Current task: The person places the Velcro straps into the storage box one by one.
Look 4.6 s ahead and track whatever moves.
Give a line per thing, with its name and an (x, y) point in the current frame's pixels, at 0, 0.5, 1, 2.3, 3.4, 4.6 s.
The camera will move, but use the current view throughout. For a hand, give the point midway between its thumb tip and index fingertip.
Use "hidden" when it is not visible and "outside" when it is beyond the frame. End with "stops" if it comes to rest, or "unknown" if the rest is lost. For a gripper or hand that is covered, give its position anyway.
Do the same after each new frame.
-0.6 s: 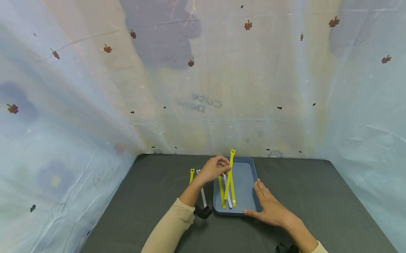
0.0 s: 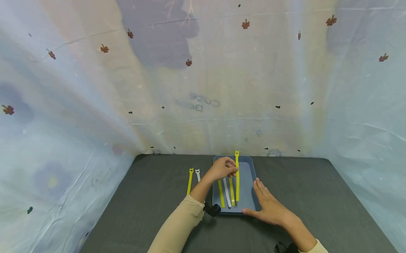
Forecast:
yellow Velcro strap: (238, 176) (240, 179) (237, 182) (236, 185) stops
left hand: (235, 168) (237, 172) (235, 175) (234, 181) (233, 176) (205, 174)

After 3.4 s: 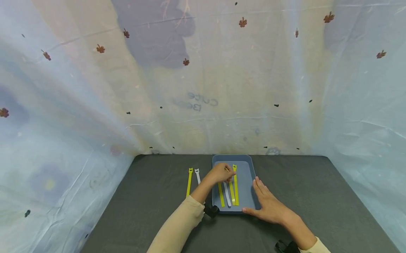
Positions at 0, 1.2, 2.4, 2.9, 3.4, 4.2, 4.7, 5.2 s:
left hand: (232, 175) (204, 174) (187, 178) (186, 182) stops

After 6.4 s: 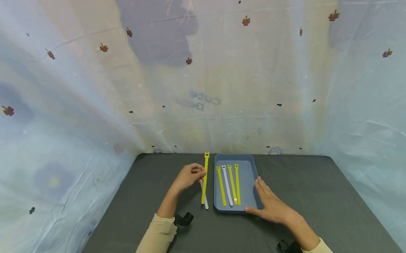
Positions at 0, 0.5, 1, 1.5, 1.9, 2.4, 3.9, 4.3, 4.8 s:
yellow Velcro strap: (205, 179) (222, 175) (234, 173) (241, 175) (244, 177) (245, 182) stops
left hand: (203, 173) (220, 170) (232, 168) (239, 169) (242, 172) (241, 178) (241, 180) (237, 171) (220, 167)

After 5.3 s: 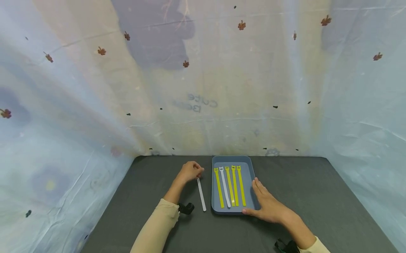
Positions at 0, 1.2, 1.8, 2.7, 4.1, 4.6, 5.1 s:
white Velcro strap: (201, 191) (201, 191) (201, 191) (201, 188) (211, 174) (230, 177) (245, 179)
left hand: (200, 171) (193, 176) (194, 180) (192, 178) (201, 160) (220, 162) (235, 164)

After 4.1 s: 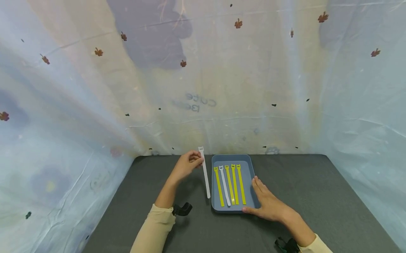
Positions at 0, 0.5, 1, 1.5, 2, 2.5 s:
white Velcro strap: (206, 173) (223, 175) (238, 177) (244, 180) (246, 180) (248, 183)
left hand: (200, 160) (219, 161) (234, 163) (240, 166) (242, 168) (243, 171)

